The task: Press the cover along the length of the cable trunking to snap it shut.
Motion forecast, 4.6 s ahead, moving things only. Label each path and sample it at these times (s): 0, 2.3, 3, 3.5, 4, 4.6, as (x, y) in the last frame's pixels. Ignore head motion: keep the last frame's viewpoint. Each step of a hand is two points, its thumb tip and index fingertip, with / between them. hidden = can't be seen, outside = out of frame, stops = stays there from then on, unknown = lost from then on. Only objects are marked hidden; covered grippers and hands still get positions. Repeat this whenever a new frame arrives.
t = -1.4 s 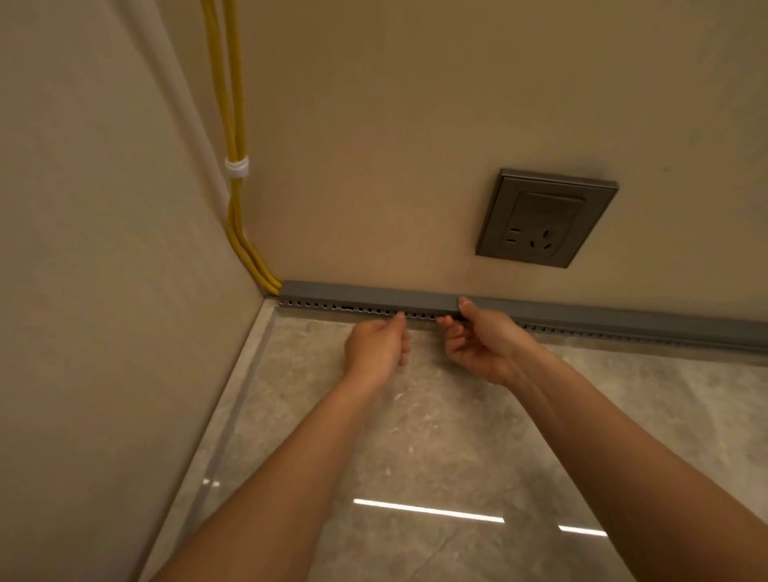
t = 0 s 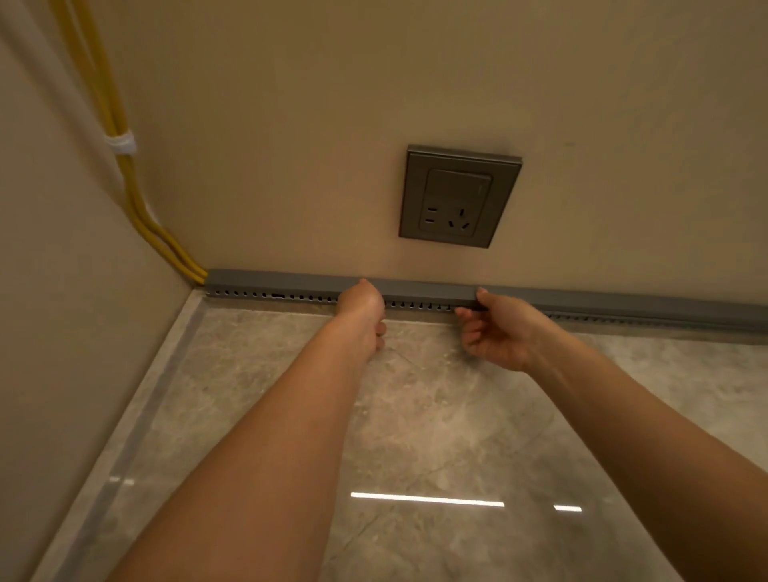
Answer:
long gray cable trunking cover: (588, 304) (588, 301) (565, 302) (555, 300) (565, 300) (557, 299)
left hand: (366, 283)/(379, 297) (437, 292)/(430, 303) (463, 287)/(490, 314) (490, 285)/(532, 310) (503, 291)/(495, 297) (499, 292)/(490, 302)
right hand: (473, 292)/(456, 308) (529, 294)/(518, 311) (523, 299)/(519, 306) (519, 293)/(495, 301) (540, 296)/(537, 323) (584, 303)/(587, 309)

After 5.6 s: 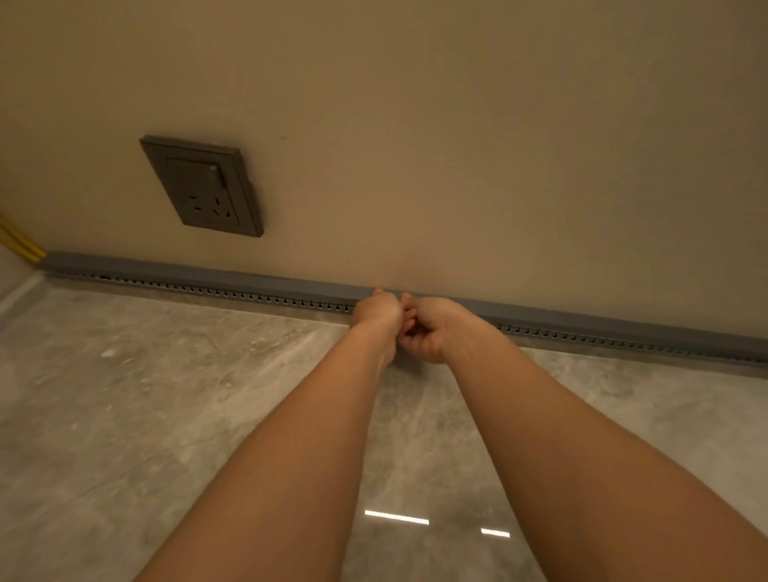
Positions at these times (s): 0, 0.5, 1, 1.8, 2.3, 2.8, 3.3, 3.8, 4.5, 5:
long gray cable trunking cover: (346, 293) (336, 292) (342, 293) (338, 293) (347, 292) (352, 293) (381, 299) (396, 298) stops
left hand: (381, 291)/(404, 306) (385, 293)/(407, 303) (379, 290)/(387, 315) (421, 294)/(433, 320) (424, 304)/(430, 323) (416, 294)/(417, 325) (487, 301)/(478, 330) (515, 306)/(555, 338) (519, 312)/(502, 320) (508, 304)/(498, 334)
right hand: (395, 298)/(378, 294) (431, 302)/(415, 315) (463, 308)/(454, 311) (465, 312)/(468, 302) (501, 311)/(489, 340) (543, 319)/(541, 319) (537, 320)/(546, 321) (539, 319)/(548, 326) (633, 324)/(626, 344) (630, 335)/(633, 331)

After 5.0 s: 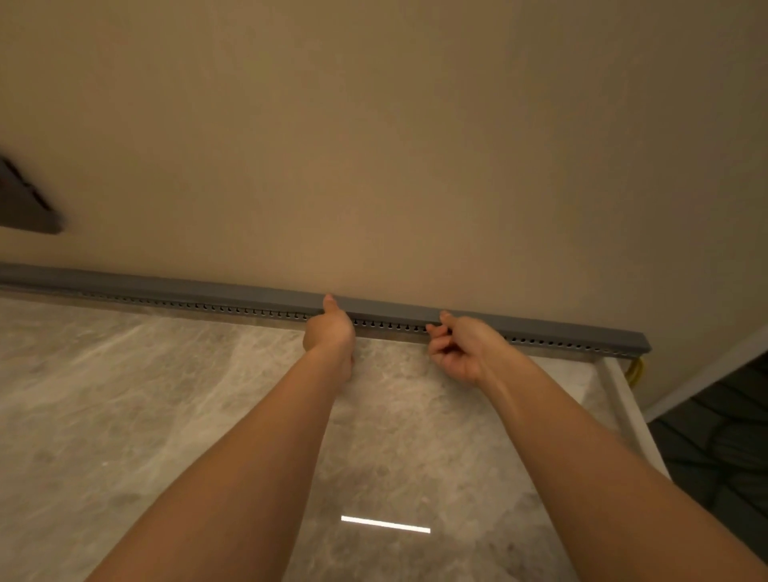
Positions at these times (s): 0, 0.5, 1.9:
long gray cable trunking cover: (186, 290) (208, 291) (215, 299)
left hand: (322, 294)/(333, 325) (424, 308)/(445, 332) (416, 308)/(434, 353)
right hand: (437, 321)/(432, 316) (434, 314)/(435, 322) (592, 360)/(582, 334)

